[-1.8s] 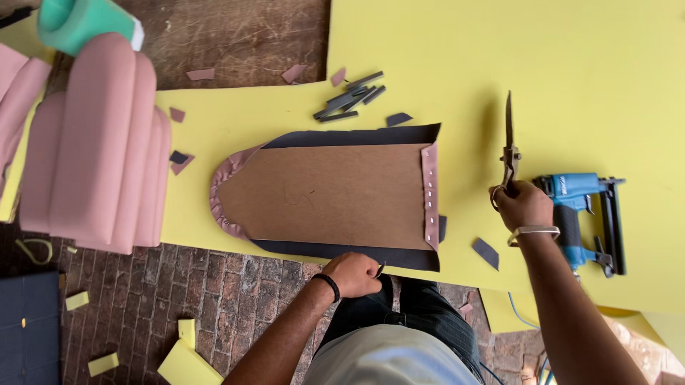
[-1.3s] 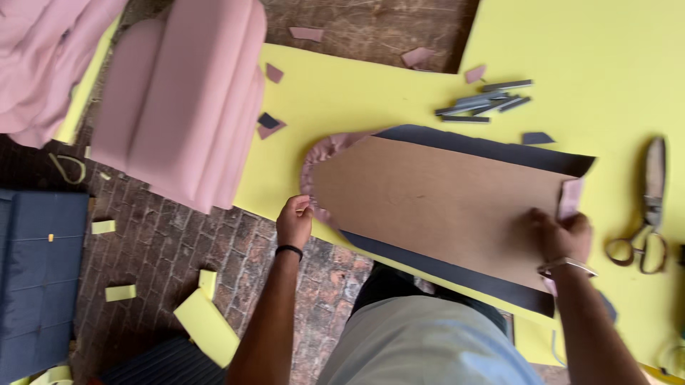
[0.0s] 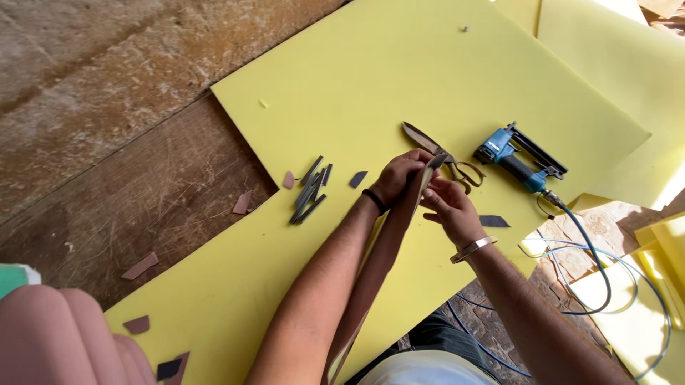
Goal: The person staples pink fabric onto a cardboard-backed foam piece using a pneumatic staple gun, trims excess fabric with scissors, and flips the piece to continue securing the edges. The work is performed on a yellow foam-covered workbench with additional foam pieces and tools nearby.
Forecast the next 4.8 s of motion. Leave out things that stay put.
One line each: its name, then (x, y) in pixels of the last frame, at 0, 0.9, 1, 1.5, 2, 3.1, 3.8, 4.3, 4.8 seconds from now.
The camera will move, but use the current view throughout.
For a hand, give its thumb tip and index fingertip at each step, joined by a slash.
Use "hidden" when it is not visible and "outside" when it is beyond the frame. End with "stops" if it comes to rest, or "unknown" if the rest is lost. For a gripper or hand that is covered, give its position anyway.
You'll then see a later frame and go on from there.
pink fabric-covered board panel: (380, 262) (374, 262) (371, 263) (357, 264) (354, 269) (338, 238) (367, 159) (350, 153) (344, 160)
blue pneumatic staple gun: (519, 157) (519, 157) (519, 157) (519, 158) (462, 182) (457, 222) (467, 222) stops
left hand: (424, 159)/(437, 162) (415, 180)/(414, 175) (412, 183)/(411, 171) (369, 185)/(354, 179) (370, 187)/(345, 179) (318, 164)/(308, 151) (285, 278)/(288, 245) (343, 266)/(326, 238) (342, 257)/(333, 242)
right hand: (429, 191)/(429, 181) (411, 193)/(408, 208) (405, 195)/(402, 207) (468, 175)/(494, 151) (449, 211)/(449, 188) (415, 252)/(422, 210) (367, 168)/(341, 149) (351, 246)/(336, 248) (368, 236)/(365, 222)

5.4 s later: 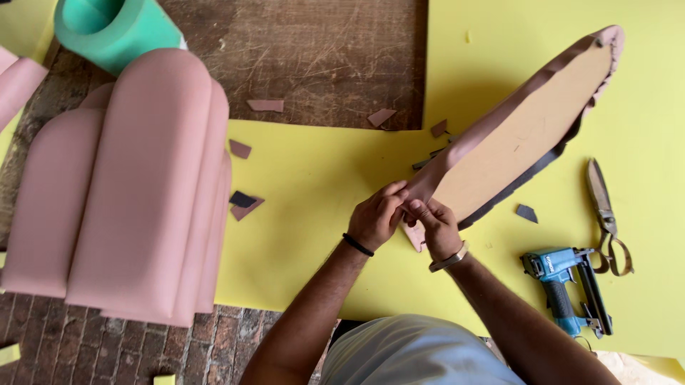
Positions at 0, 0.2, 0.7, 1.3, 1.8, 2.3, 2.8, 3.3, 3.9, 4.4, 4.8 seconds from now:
pink fabric-covered board panel: (516, 139) (516, 136) (508, 142) (510, 141) (506, 140) (490, 152) (445, 215) (443, 223) (433, 222) (427, 223) (436, 223)
blue pneumatic staple gun: (565, 287) (565, 287) (569, 280) (492, 262) (445, 242) (514, 263) (559, 259) (563, 224) (608, 179) (603, 175) (555, 213)
left hand: (404, 204)/(401, 191) (395, 203)/(406, 182) (412, 211)/(408, 179) (409, 210)/(405, 174) (409, 208)/(406, 171) (439, 170)/(432, 157) (423, 226)/(418, 182) (529, 135)/(530, 123) (492, 161)/(501, 123) (488, 172)/(507, 120) (476, 162)/(476, 138)
right hand: (416, 203)/(407, 212) (414, 210)/(404, 212) (509, 265)/(539, 252) (475, 281)/(486, 263) (430, 253)/(438, 244) (487, 271)/(494, 282) (512, 269)/(519, 273) (509, 241)/(511, 240) (538, 205)/(544, 188) (532, 200)/(538, 183) (501, 239)/(502, 228)

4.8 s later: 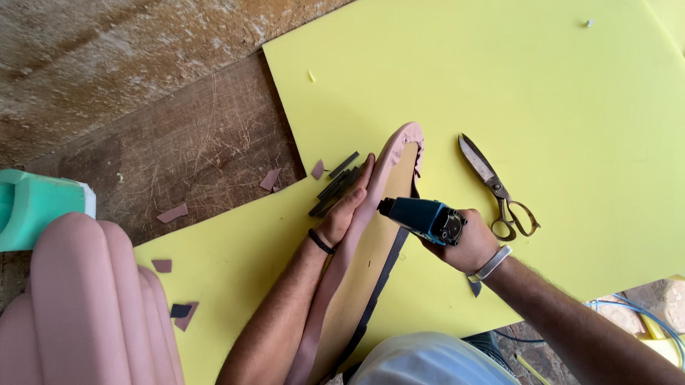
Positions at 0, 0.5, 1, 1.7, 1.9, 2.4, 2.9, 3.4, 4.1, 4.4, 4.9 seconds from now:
pink fabric-covered board panel: (359, 255) (362, 257) (359, 260) (357, 262) (360, 253) (360, 260) (363, 249) (360, 248) (357, 250) (360, 239) (358, 242)
blue pneumatic staple gun: (423, 221) (446, 187) (427, 188) (403, 242) (416, 216) (407, 215) (394, 283) (407, 231) (387, 304) (384, 297) (387, 272)
left hand: (362, 189)/(366, 158) (382, 199)/(372, 149) (380, 207)/(370, 149) (361, 225)/(349, 186) (364, 226)/(352, 180) (368, 229)/(356, 176) (333, 256)/(338, 221) (355, 254)/(344, 207) (302, 287)/(325, 248) (338, 281)/(329, 241) (341, 287)/(328, 238)
right hand: (423, 241)/(424, 229) (441, 210)/(441, 186) (427, 216)/(429, 199) (408, 260)/(415, 252) (417, 241)/(423, 228) (408, 240)/(415, 226) (397, 300)/(405, 291) (401, 253)/(408, 237) (392, 318)/(398, 301) (385, 317)/(398, 309) (379, 295)/(394, 284)

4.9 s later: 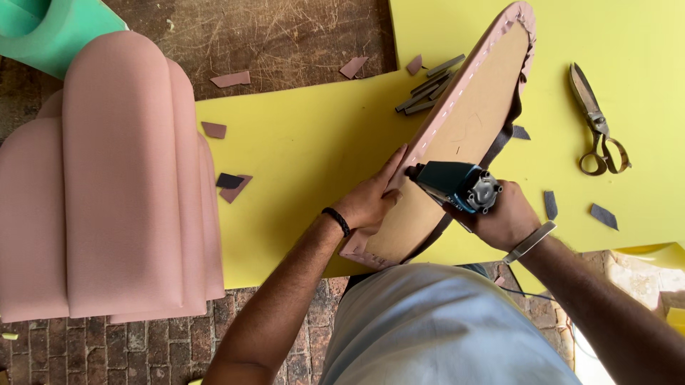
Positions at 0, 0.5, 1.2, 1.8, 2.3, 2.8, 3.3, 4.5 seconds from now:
pink fabric-covered board panel: (452, 141) (445, 146) (440, 145) (437, 145) (421, 151) (421, 194) (425, 186) (425, 186)
blue pneumatic staple gun: (457, 187) (435, 220) (415, 230) (427, 233) (514, 212) (526, 194) (546, 156) (528, 161)
left hand: (399, 198)/(401, 143) (368, 217)/(371, 180) (379, 232)/(366, 179) (329, 197)/(356, 185) (346, 200)/(337, 205) (319, 177)/(311, 174) (499, 179)/(484, 139) (501, 150)/(490, 143)
right hand: (446, 207)/(459, 202) (431, 239)/(447, 235) (420, 246)/(427, 232) (435, 249)/(438, 233) (503, 228)/(515, 228) (513, 217)/(509, 204) (541, 163)/(514, 144) (548, 160)/(518, 143)

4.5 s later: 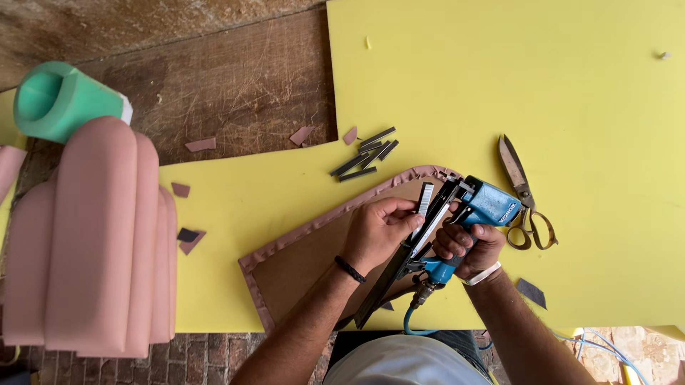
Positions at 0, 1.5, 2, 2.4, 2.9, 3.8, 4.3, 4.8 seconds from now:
pink fabric-covered board panel: (337, 255) (337, 255) (337, 255) (343, 262) (362, 249) (281, 274) (343, 180) (365, 256)
blue pneumatic staple gun: (455, 230) (329, 257) (368, 267) (465, 280) (520, 266) (500, 292) stops
left hand: (423, 220)/(418, 210) (281, 252)/(288, 254) (282, 248)/(288, 250) (314, 233)/(314, 228) (355, 220)/(331, 196) (306, 230)/(306, 234) (300, 207)/(305, 179) (349, 284)/(361, 229)
right hand: (480, 229)/(454, 209) (319, 274)/(328, 278) (353, 278)/(367, 282) (446, 278)/(454, 287) (494, 282)/(527, 252) (349, 259)/(341, 210) (413, 197)/(411, 185) (456, 202)/(439, 201)

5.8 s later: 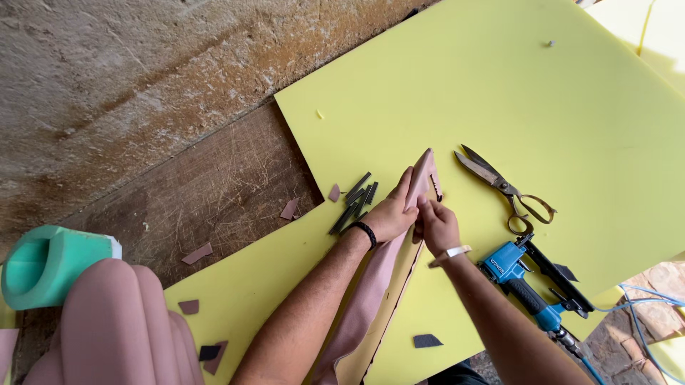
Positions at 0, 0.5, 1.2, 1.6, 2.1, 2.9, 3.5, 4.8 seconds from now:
pink fabric-covered board panel: (383, 267) (369, 278) (368, 278) (373, 277) (404, 281) (393, 278) (368, 280) (405, 268)
blue pneumatic staple gun: (532, 283) (525, 270) (455, 191) (446, 210) (486, 266) (486, 266) (450, 234) (474, 275)
left hand: (413, 211)/(403, 166) (394, 205)/(387, 163) (391, 214)/(387, 164) (398, 224)/(384, 170) (394, 242)/(403, 215) (414, 237)/(402, 193) (380, 239)/(376, 190) (397, 260)/(395, 227)
right hand: (420, 195)/(414, 214) (498, 282)/(527, 250) (446, 204)/(451, 187) (440, 224)/(457, 218) (443, 228)/(422, 244) (424, 221)/(416, 230) (444, 251)/(452, 241) (430, 242)/(412, 246)

